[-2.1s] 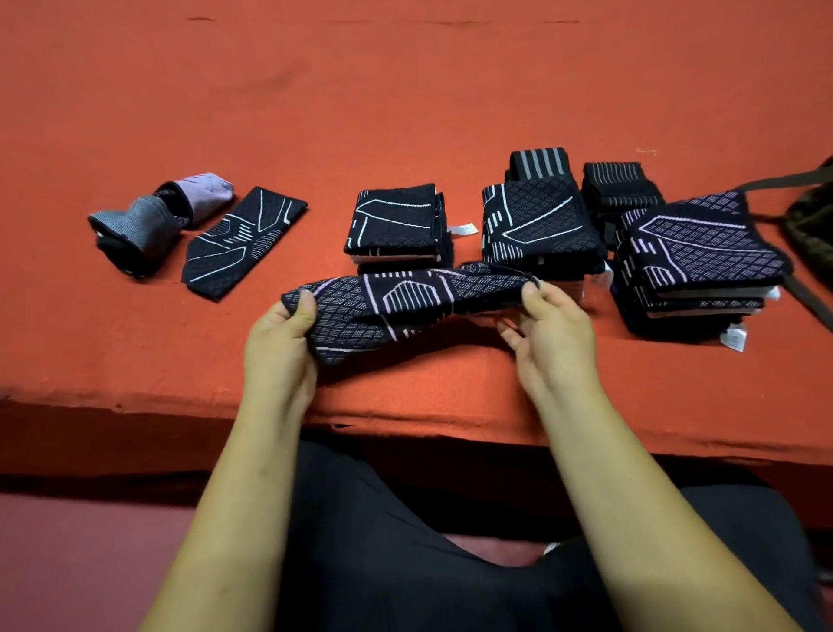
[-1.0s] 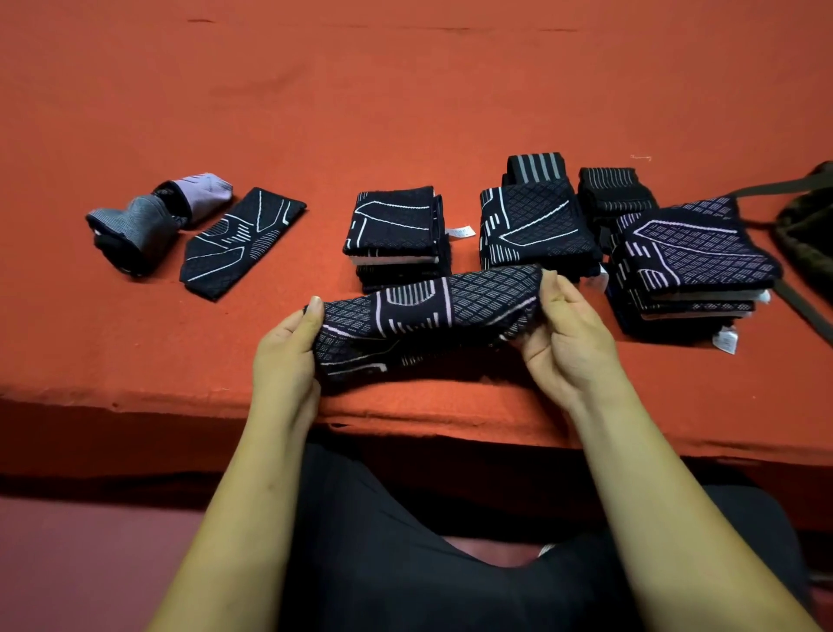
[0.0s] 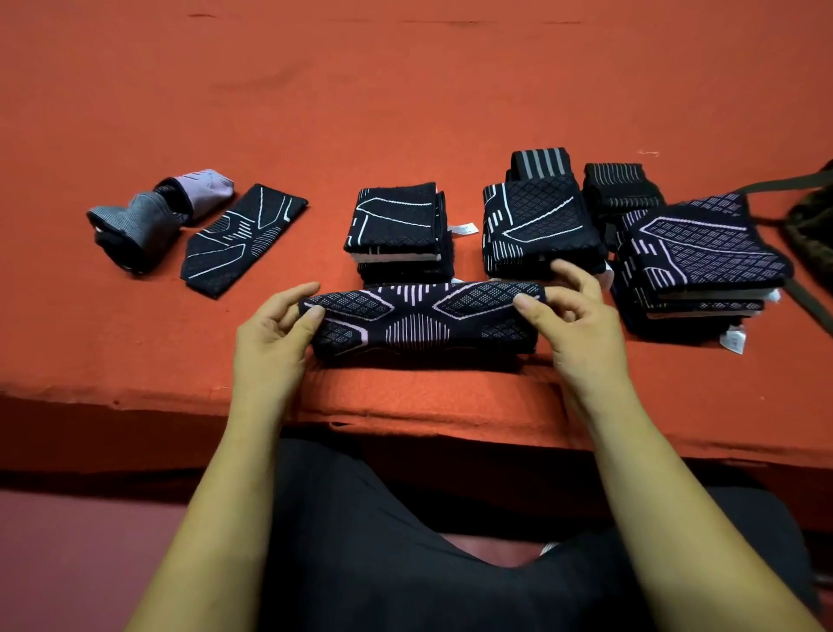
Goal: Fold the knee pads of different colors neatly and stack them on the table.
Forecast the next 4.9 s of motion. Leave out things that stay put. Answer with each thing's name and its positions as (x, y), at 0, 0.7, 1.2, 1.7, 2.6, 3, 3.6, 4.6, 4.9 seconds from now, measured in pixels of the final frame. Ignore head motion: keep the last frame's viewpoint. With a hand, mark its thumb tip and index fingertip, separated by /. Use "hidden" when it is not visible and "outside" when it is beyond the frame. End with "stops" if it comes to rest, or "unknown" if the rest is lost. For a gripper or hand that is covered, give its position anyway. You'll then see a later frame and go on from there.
black knee pad with purple lines: (423, 321) (432, 350) (432, 354) (431, 350) (504, 363) (493, 345) (475, 349) (482, 352) (479, 345)
left hand: (320, 312)/(323, 284) (361, 319)/(344, 304) (380, 354)/(380, 318) (376, 345)/(366, 349) (466, 388)/(481, 309) (428, 371)/(453, 305) (424, 362)/(429, 347) (474, 358)/(466, 294) (466, 322)/(472, 328)
right hand: (515, 295)/(520, 300) (510, 325)/(532, 305) (474, 357)/(484, 315) (489, 361)/(498, 319) (505, 335)/(517, 348) (515, 304)/(511, 309) (508, 312)/(524, 334) (517, 342)/(528, 318) (521, 324)/(525, 322)

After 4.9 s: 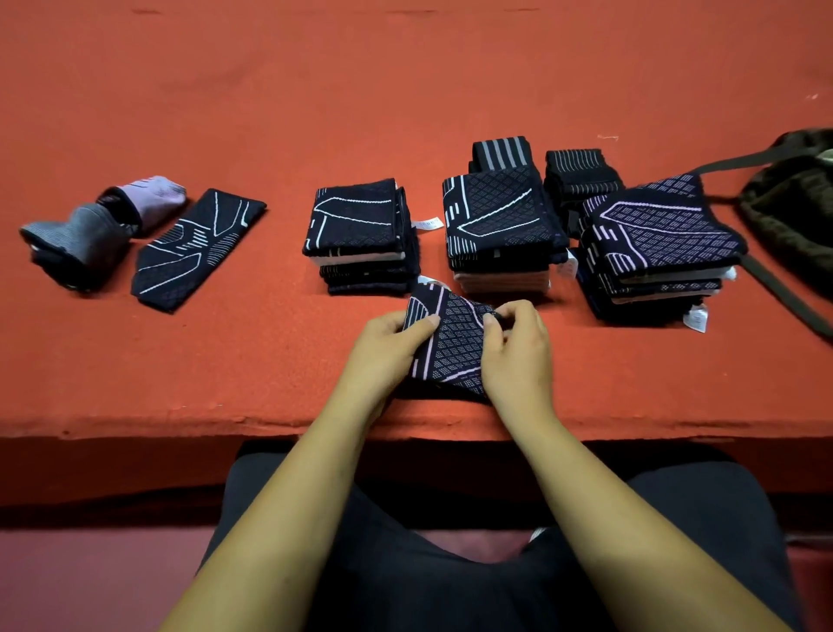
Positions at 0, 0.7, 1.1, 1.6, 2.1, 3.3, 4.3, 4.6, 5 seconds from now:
black knee pad with purple lines: (450, 341) (495, 245) (622, 210) (633, 235) (663, 231) stops
black knee pad with white lines: (198, 248) (198, 248) (198, 248) (198, 248) (198, 248) (261, 295) (406, 344) (428, 345) (438, 345)
left hand: (433, 319)/(440, 325) (464, 229)/(467, 222) (631, 194)/(608, 173) (619, 195)/(617, 191) (184, 234)/(188, 243) (232, 290)/(254, 278) (360, 317)/(360, 308) (418, 370)/(412, 306) (414, 334)/(402, 295)
right hand: (489, 318)/(493, 315) (539, 181)/(551, 189) (687, 166)/(696, 165) (721, 169)/(705, 171) (354, 175)/(340, 179) (276, 276)/(273, 289) (462, 331)/(476, 308) (450, 303)/(444, 340) (471, 331)/(483, 351)

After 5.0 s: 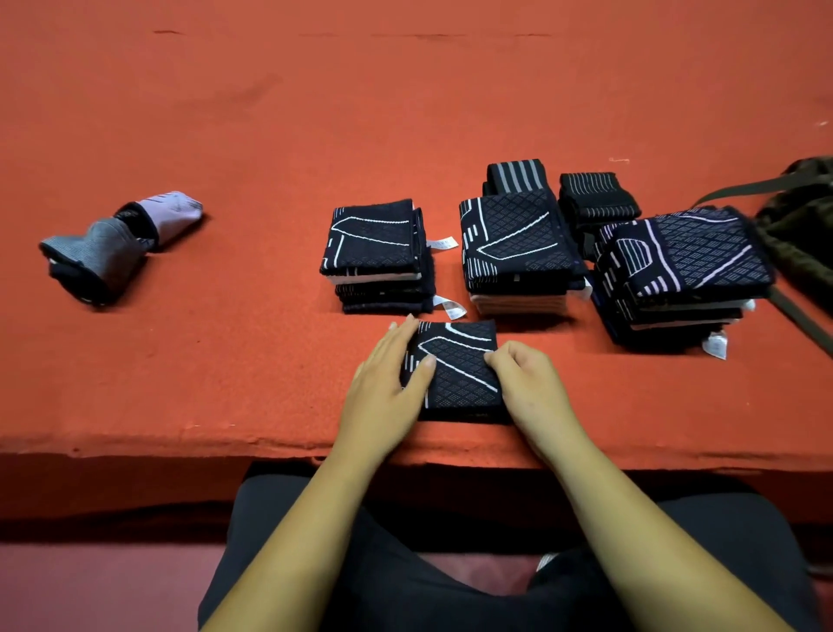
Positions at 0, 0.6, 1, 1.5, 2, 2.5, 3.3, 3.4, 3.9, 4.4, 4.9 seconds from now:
black knee pad with white lines: (454, 367) (445, 354) (376, 241) (373, 226) (367, 230) stops
black knee pad with grey lining: (92, 259) (92, 259) (92, 259) (92, 259) (92, 259) (119, 252) (314, 365) (315, 367) (309, 367) (322, 362) (366, 353)
left hand: (431, 356)/(417, 315) (423, 358)/(412, 310) (329, 252)/(319, 233) (339, 237)/(345, 223) (158, 253)/(168, 247) (101, 264)/(109, 276) (322, 381)/(321, 369) (325, 382)/(324, 379) (229, 339)/(236, 341) (196, 360)/(189, 346) (212, 338)/(210, 337)
right hand: (488, 354)/(501, 375) (450, 331)/(451, 332) (405, 218)/(423, 239) (413, 220)/(410, 218) (255, 190)/(264, 183) (194, 261)/(198, 268) (319, 344)/(317, 362) (311, 346)/(311, 367) (347, 371)/(351, 392) (430, 368)/(427, 387) (503, 339)/(492, 344)

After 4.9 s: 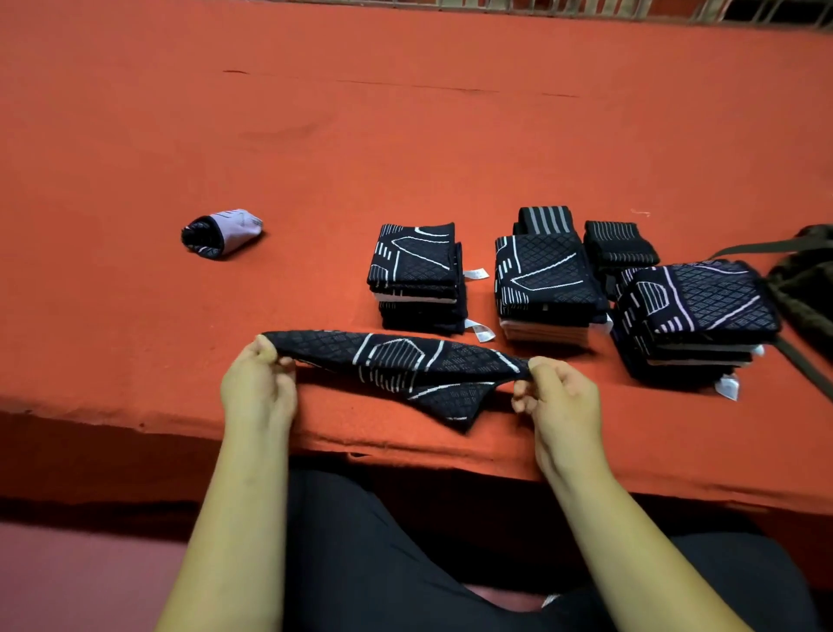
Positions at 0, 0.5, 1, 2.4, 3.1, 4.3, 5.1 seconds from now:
black knee pad with grey lining: (397, 366) (415, 368) (440, 396) (492, 400) (508, 405) (497, 387) (543, 243)
left hand: (270, 338)/(271, 336) (350, 360)/(355, 357) (370, 385)/(376, 369) (465, 372)/(480, 369) (517, 426)/(509, 356) (470, 357)/(462, 314) (519, 241)/(521, 221)
right hand: (529, 361)/(519, 365) (464, 388)/(489, 409) (512, 361)/(513, 387) (515, 358)/(490, 373) (530, 392)/(511, 394) (537, 326)/(532, 323) (584, 222)/(580, 231)

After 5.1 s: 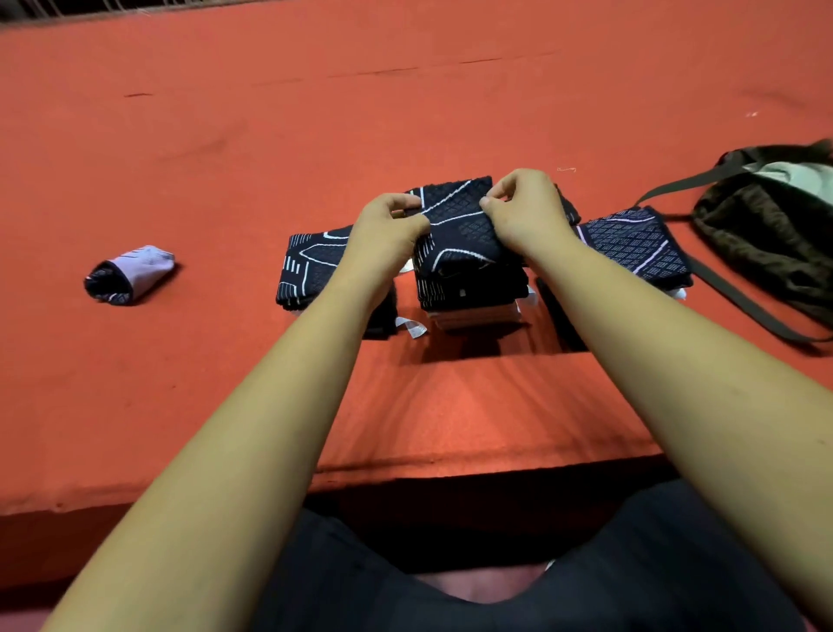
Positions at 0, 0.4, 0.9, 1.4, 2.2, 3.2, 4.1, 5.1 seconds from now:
black knee pad with white lines: (316, 265) (316, 265) (283, 262) (311, 265) (322, 269) stops
black knee pad with grey lining: (457, 224) (448, 254) (455, 244) stops
black knee pad with lilac lining: (130, 274) (130, 274) (130, 274) (130, 274) (130, 274) (133, 280) (320, 378) (378, 386)
left hand: (422, 230)/(423, 207) (414, 259)/(416, 243) (186, 200)/(196, 185) (289, 259)/(282, 267) (133, 301)/(122, 314) (134, 302)/(131, 299) (303, 382)/(298, 370) (349, 375)/(350, 372)
right hand: (487, 197)/(486, 206) (484, 231)/(481, 223) (273, 218)/(262, 207) (339, 249)/(357, 259) (200, 259)/(208, 264) (147, 288)/(160, 269) (359, 350)/(343, 368) (387, 357)/(377, 368)

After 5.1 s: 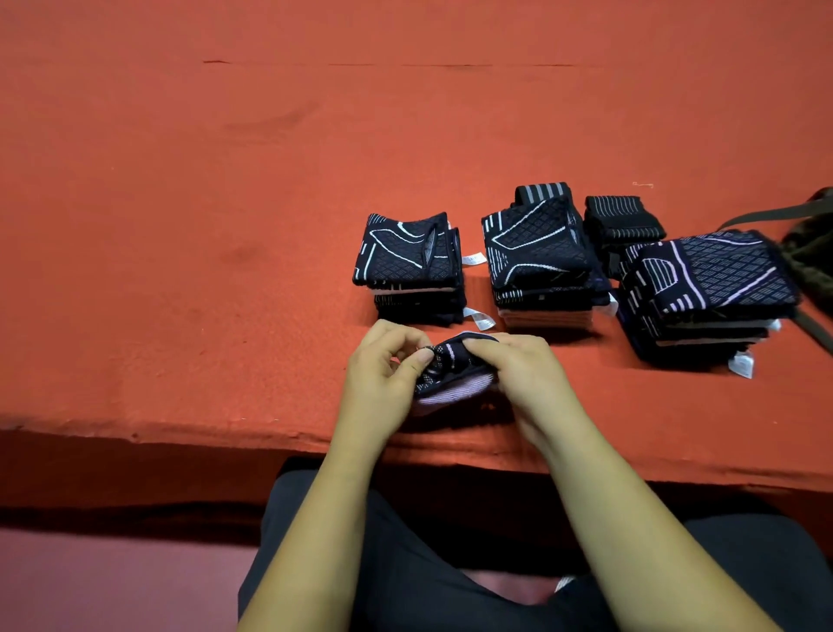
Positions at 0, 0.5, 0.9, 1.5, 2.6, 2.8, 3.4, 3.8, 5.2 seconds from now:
black knee pad with lilac lining: (456, 370) (469, 377) (459, 364) (434, 366) (448, 381) (452, 381) (459, 395) (482, 395) (495, 400)
left hand: (428, 355)/(434, 352) (475, 398)/(461, 387) (439, 371)/(449, 374) (326, 344)/(329, 341) (359, 351)/(361, 361) (344, 340)/(346, 346) (363, 362)/(363, 371) (422, 336)/(433, 334) (360, 276)/(360, 269)
right hand: (465, 344)/(453, 353) (477, 349)/(490, 355) (476, 334)/(479, 349) (548, 331)/(542, 341) (546, 333)/(531, 335) (563, 327)/(545, 347) (386, 397)/(397, 357) (501, 353)/(481, 360) (455, 261)/(460, 269)

